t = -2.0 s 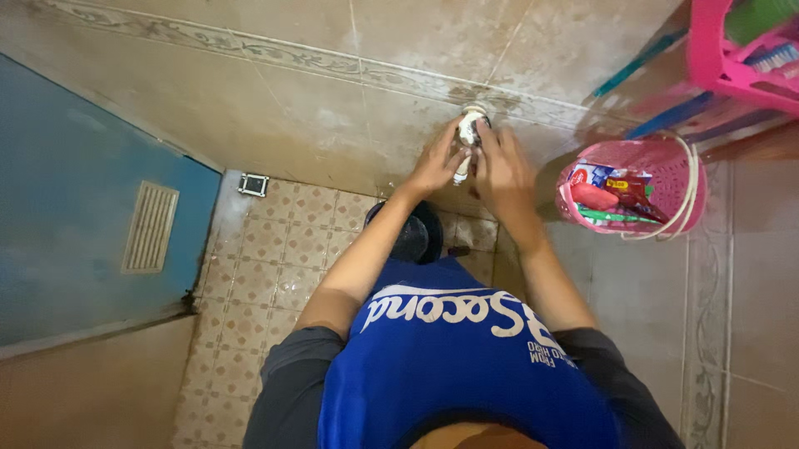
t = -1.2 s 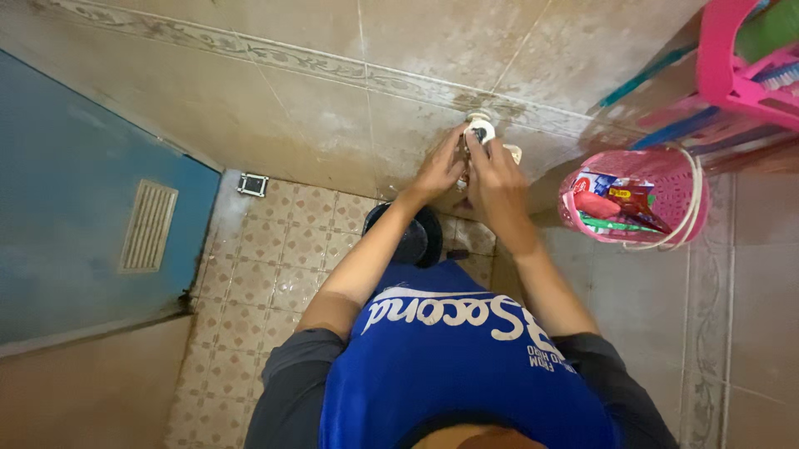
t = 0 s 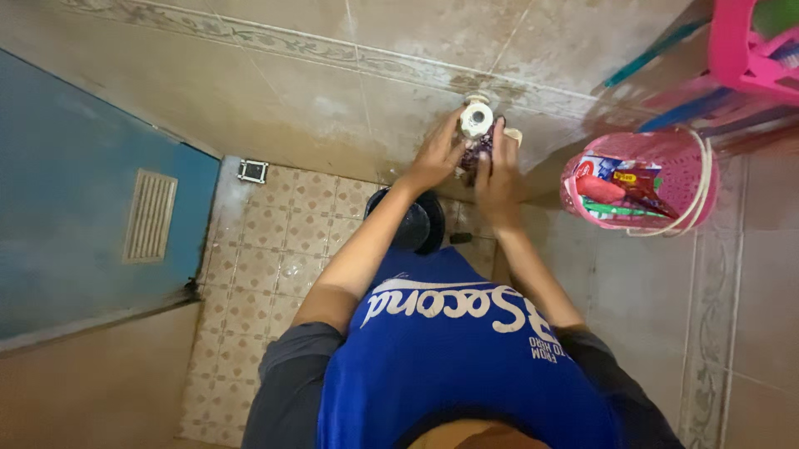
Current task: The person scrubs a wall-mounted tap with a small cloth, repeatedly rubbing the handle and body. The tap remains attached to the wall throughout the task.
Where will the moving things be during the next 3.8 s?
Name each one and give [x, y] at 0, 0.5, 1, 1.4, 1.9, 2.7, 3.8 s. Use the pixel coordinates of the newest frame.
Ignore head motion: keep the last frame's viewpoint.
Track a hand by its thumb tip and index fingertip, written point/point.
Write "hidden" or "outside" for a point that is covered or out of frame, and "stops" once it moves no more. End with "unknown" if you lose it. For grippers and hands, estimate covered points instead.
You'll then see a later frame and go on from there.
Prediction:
small purple cloth: [477, 150] [475, 160] [464, 185] [482, 140] [524, 165] [513, 133] [491, 134]
left hand: [468, 141]/[464, 105] [454, 147]/[462, 107] [449, 147]/[456, 107] [449, 148]/[453, 105] [484, 203]/[487, 179] [470, 148]/[463, 112] [466, 161]/[452, 121]
right hand: [485, 155]/[502, 122] [478, 164]/[487, 133] [470, 173]/[475, 144] [479, 157]/[480, 130] [536, 159]/[532, 129] [516, 133]/[551, 94] [495, 151]/[493, 125]

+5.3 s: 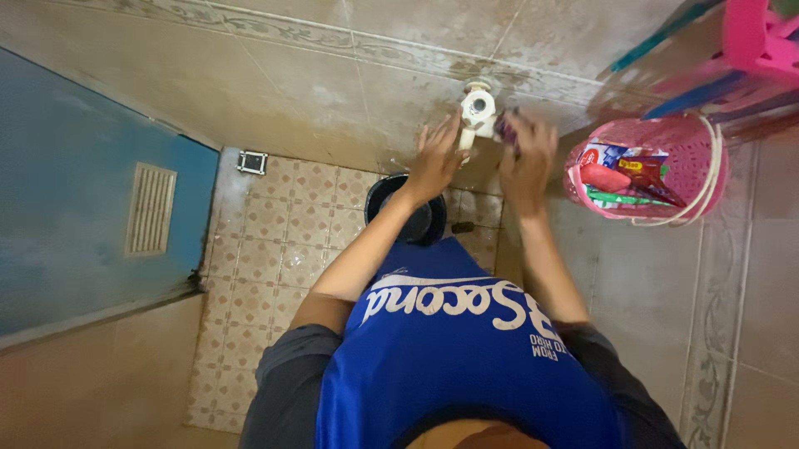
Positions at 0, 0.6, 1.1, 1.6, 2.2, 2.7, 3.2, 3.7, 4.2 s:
small purple cloth: [506, 127] [508, 135] [490, 149] [485, 151] [469, 159] [473, 162] [477, 160] [477, 147] [483, 145]
left hand: [468, 151]/[456, 109] [468, 156]/[459, 114] [470, 156]/[459, 112] [466, 157]/[459, 117] [486, 115]/[503, 85] [485, 107]/[501, 85] [483, 107]/[500, 89] [484, 107]/[499, 91] [489, 102]/[505, 84]
right hand: [512, 141]/[509, 115] [511, 149]/[506, 121] [497, 159]/[490, 134] [488, 157]/[485, 137] [465, 168]/[457, 149] [470, 177]/[460, 153] [473, 176]/[464, 154] [475, 162]/[470, 139] [482, 161]/[472, 139]

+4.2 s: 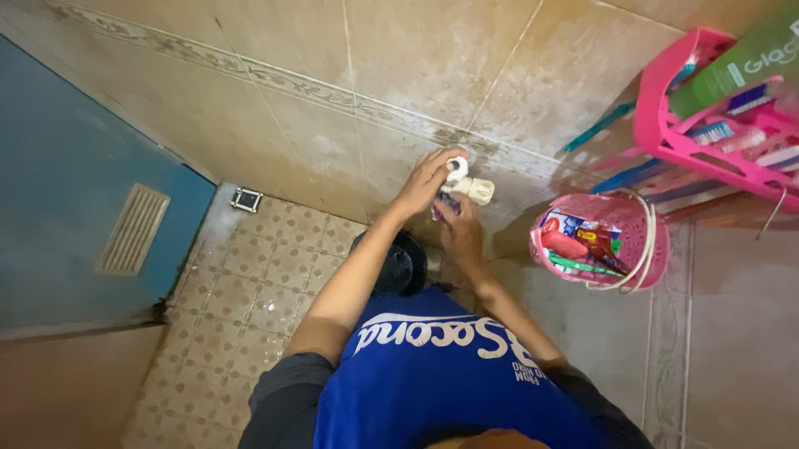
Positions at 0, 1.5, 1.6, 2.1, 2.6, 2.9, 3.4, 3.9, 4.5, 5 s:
small purple cloth: [444, 203] [454, 206] [446, 214] [436, 227] [453, 217] [443, 209] [446, 213] [448, 211] [447, 212] [457, 217]
left hand: [449, 168]/[463, 155] [450, 182]/[473, 163] [449, 188]/[472, 168] [449, 200]/[468, 173] [445, 191]/[467, 168] [448, 179]/[465, 172] stops
right hand: [444, 217]/[435, 198] [447, 215]/[453, 196] [440, 224]/[444, 202] [433, 233]/[436, 213] [443, 224]/[455, 205] [433, 219]/[440, 200] [437, 220]/[445, 202] [439, 216]/[446, 198] [440, 223]/[445, 201] [452, 231]/[459, 207]

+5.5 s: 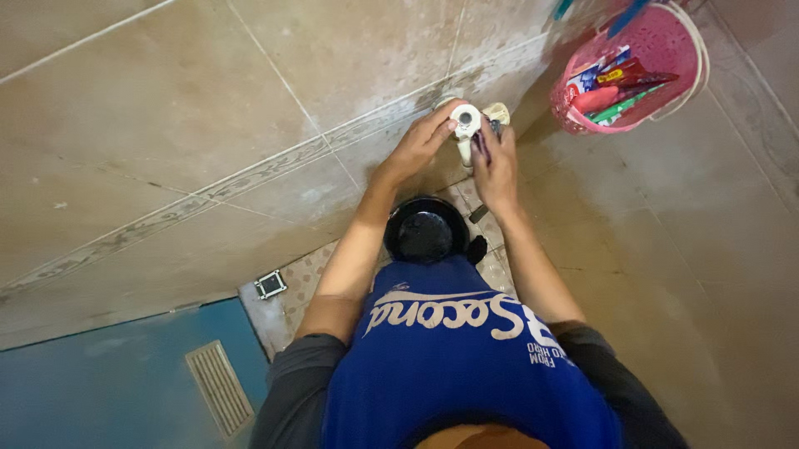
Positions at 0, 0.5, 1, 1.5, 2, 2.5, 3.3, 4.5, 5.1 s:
small purple cloth: [484, 138] [487, 135] [483, 140] [485, 150] [484, 150] [492, 143] [491, 135] [509, 158] [517, 125]
right hand: [478, 147]/[482, 117] [478, 147]/[482, 115] [477, 150]/[482, 119] [480, 159]/[481, 133] [481, 172]/[481, 138] [491, 157]/[485, 130] [491, 148]/[485, 126] [515, 150]/[507, 130] [522, 133]/[517, 103]

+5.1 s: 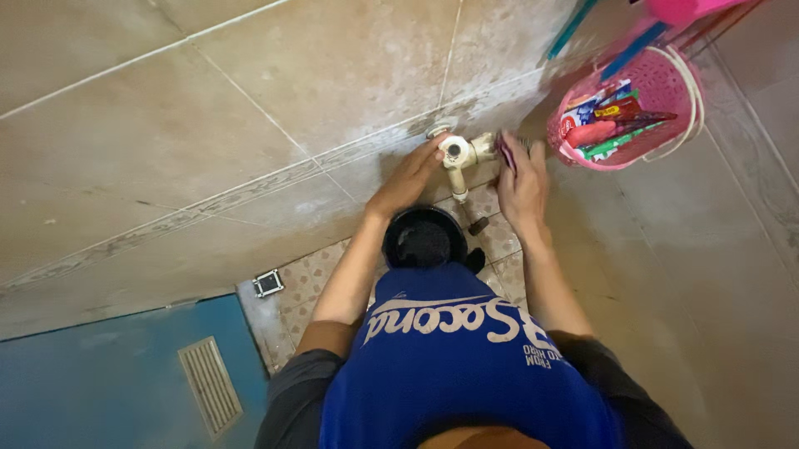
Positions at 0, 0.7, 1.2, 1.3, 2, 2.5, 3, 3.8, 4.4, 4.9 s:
small purple cloth: [504, 152] [481, 159] [464, 174] [464, 177] [461, 169] [464, 166] [466, 183] [431, 196] [438, 156] [448, 135]
left hand: [440, 154]/[448, 135] [445, 157]/[440, 129] [440, 154]/[435, 126] [439, 155]/[435, 126] [434, 153]/[438, 129] [430, 154]/[439, 130] [433, 156]/[440, 132] [428, 196]/[423, 174] [436, 168]/[432, 150] [440, 146]/[440, 128]
right hand: [509, 160]/[504, 131] [474, 179]/[472, 145] [462, 188]/[461, 154] [469, 180]/[460, 158] [460, 179]/[465, 148] [458, 179]/[461, 145] [462, 202]/[464, 169] [460, 189]/[461, 176] [451, 150]/[448, 120] [455, 148]/[453, 121]

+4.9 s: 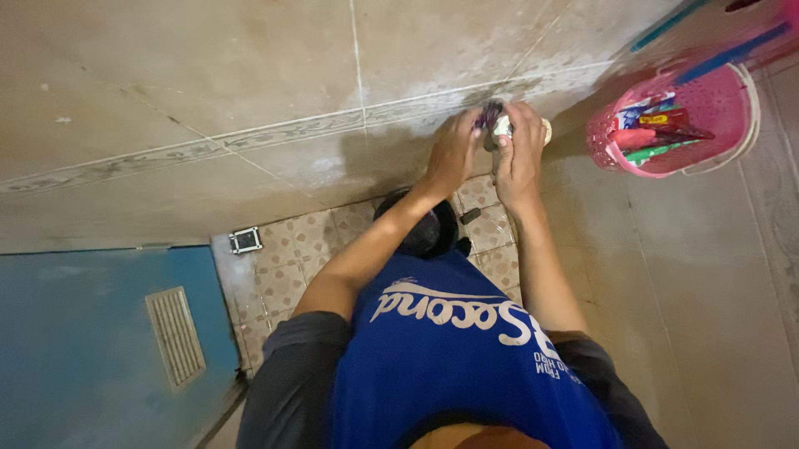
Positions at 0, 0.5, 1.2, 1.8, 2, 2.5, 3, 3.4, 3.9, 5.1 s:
small purple cloth: [488, 117] [477, 132] [480, 135] [484, 130] [497, 106] [487, 119] [483, 149] [477, 153] [474, 155] [495, 188]
left hand: [476, 127]/[482, 107] [472, 145]/[471, 121] [476, 148]/[477, 130] [475, 142]/[479, 120] [484, 131]/[499, 105] [479, 130]/[480, 109] [480, 150]/[479, 136] [473, 151]/[470, 136] [470, 158]/[471, 140] [486, 190]/[500, 160]
right hand: [503, 133]/[507, 104] [505, 132]/[509, 105] [534, 136]/[541, 107] [531, 138]/[533, 118] [533, 137]/[534, 117] [530, 139]/[531, 121] [531, 137]/[530, 120] [531, 137]/[531, 120] [531, 138]/[532, 120] [512, 188]/[522, 157]

